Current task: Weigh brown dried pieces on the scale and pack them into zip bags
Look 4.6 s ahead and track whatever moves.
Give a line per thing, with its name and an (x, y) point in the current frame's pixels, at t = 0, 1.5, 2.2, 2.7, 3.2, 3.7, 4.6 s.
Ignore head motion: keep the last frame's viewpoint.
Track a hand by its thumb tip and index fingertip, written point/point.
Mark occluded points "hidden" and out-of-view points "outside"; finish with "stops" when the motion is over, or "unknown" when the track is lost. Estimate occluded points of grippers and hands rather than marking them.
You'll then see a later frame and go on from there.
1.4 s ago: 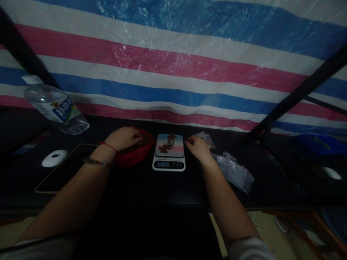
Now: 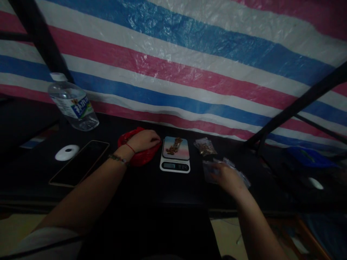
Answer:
clear zip bag: (213, 171) (202, 146) (177, 146) (173, 142) (174, 151) (167, 142) (184, 130)
left hand: (160, 142)/(161, 143) (162, 140)/(163, 140) (168, 144)/(168, 147) (172, 146)/(172, 147) (172, 149)/(170, 153) (174, 151)/(170, 155) (167, 147)/(169, 147)
right hand: (212, 172)/(210, 167) (209, 142)/(207, 147) (184, 140)/(183, 139) (171, 153)/(172, 141) (174, 152)/(169, 144) (179, 148)/(172, 144) (187, 142)/(191, 132)

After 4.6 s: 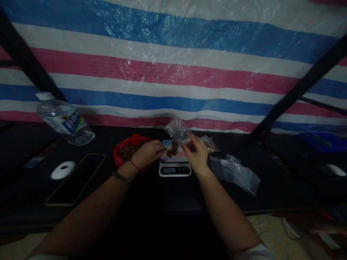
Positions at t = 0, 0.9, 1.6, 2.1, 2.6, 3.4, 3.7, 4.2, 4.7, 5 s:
clear zip bag: (178, 131) (166, 143) (166, 148) (163, 153) (159, 150) (157, 147) stops
small clear plastic cup: (175, 147) (175, 147) (175, 147) (175, 147) (175, 147) (175, 147) (176, 144) (188, 139) stops
left hand: (164, 151)/(166, 151) (159, 145)/(158, 132) (159, 147)/(159, 132) (166, 161)/(169, 144) (164, 155)/(165, 141) (162, 152)/(162, 138) stops
right hand: (182, 144)/(185, 133) (175, 152)/(169, 149) (170, 157)/(167, 148) (175, 153)/(175, 157) (180, 156)/(183, 162) (176, 150)/(181, 132) (175, 147)/(179, 131) (185, 142)/(194, 126) (183, 143)/(191, 128) (183, 143)/(190, 128)

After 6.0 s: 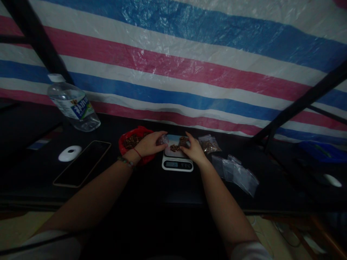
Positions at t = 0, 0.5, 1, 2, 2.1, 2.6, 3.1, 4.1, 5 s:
clear zip bag: (163, 140) (168, 143) (172, 151) (161, 145) stops
small pile of brown dried pieces: (175, 148) (175, 148) (174, 148) (173, 149) (173, 148) (172, 148) (167, 147) hidden hidden
left hand: (166, 145)/(167, 133) (170, 149)/(171, 134) (178, 155)/(182, 139) (166, 153)/(166, 144) (167, 155)/(167, 144) (164, 155)/(164, 146) stops
right hand: (182, 147)/(186, 131) (183, 144)/(179, 139) (177, 149)/(173, 148) (175, 152)/(172, 147) (175, 152)/(172, 147) (173, 151)/(170, 149) (168, 149)/(163, 144) (173, 147)/(171, 146) (176, 149)/(173, 146)

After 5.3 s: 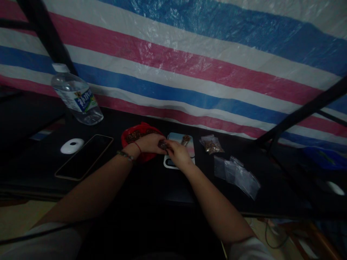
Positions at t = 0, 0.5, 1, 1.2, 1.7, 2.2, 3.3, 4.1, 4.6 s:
clear zip bag: (163, 144) (163, 144) (163, 138) (162, 134) (158, 135) (168, 137) (175, 143) (163, 139) (169, 152)
small clear plastic cup: (185, 141) (185, 141) (186, 141) (188, 140) (189, 137) (193, 135) (184, 142) (186, 143) (189, 148)
small pile of brown dried pieces: (164, 146) (164, 145) hidden hidden hidden hidden hidden (162, 143) (167, 157)
left hand: (168, 153)/(167, 147) (168, 154)/(166, 147) (169, 144)/(170, 136) (159, 124)/(167, 123) (156, 120)/(169, 127) (175, 143)/(172, 136) (180, 152)/(177, 142) (165, 129)/(172, 131) unknown
right hand: (170, 148)/(165, 142) (171, 149)/(165, 142) (187, 140)/(197, 127) (184, 142)/(188, 134) (186, 139)/(189, 131) (188, 139)/(194, 128) (184, 144)/(183, 133) (183, 144)/(185, 133) (181, 147)/(182, 147)

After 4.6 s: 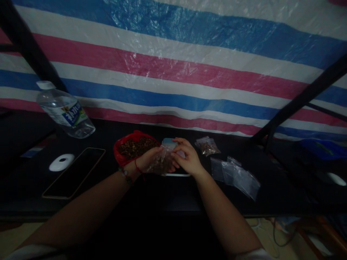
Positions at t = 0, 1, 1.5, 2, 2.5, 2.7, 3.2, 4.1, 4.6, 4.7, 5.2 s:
clear zip bag: (162, 160) (168, 155) (167, 154) (168, 157) (169, 158) (178, 149) (172, 153) (195, 149) stops
small clear plastic cup: (182, 154) (182, 154) (182, 154) (182, 154) (182, 154) (182, 154) (182, 154) (182, 154) (178, 149) stops
small pile of brown dried pieces: (159, 165) (172, 158) (171, 157) (171, 160) (172, 162) (179, 155) (172, 156) (196, 151) hidden hidden hidden
right hand: (173, 153)/(174, 154) (177, 147)/(178, 147) (177, 148)/(177, 150) (173, 152)/(172, 152) (176, 150)/(176, 153) (187, 143)/(187, 148) (177, 149)/(177, 143) (207, 136)/(206, 136) (178, 150)/(178, 142) stops

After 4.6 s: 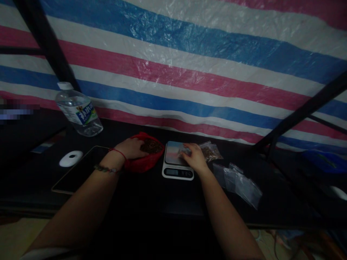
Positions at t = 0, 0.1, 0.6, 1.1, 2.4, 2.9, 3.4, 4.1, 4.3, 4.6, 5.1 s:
small clear plastic cup: (184, 152) (184, 152) (184, 152) (184, 151) (185, 151) (161, 142) (153, 150) stops
handful of brown dried pieces: hidden hidden hidden hidden (157, 149) (151, 145) (144, 140) (147, 140) (148, 140) stops
left hand: (148, 154)/(146, 147) (148, 156)/(145, 148) (154, 154)/(152, 149) (160, 150)/(157, 145) (159, 145)/(154, 148) (152, 130)/(150, 136) (140, 127)/(143, 134) (146, 129)/(147, 133) (146, 129)/(147, 133) (150, 130)/(148, 132) (152, 131)/(149, 132)
right hand: (182, 153)/(182, 145) (182, 153)/(182, 145) (181, 152)/(181, 145) (181, 153)/(180, 144) (183, 151)/(183, 141) (158, 145)/(162, 133) (149, 153)/(151, 145) stops

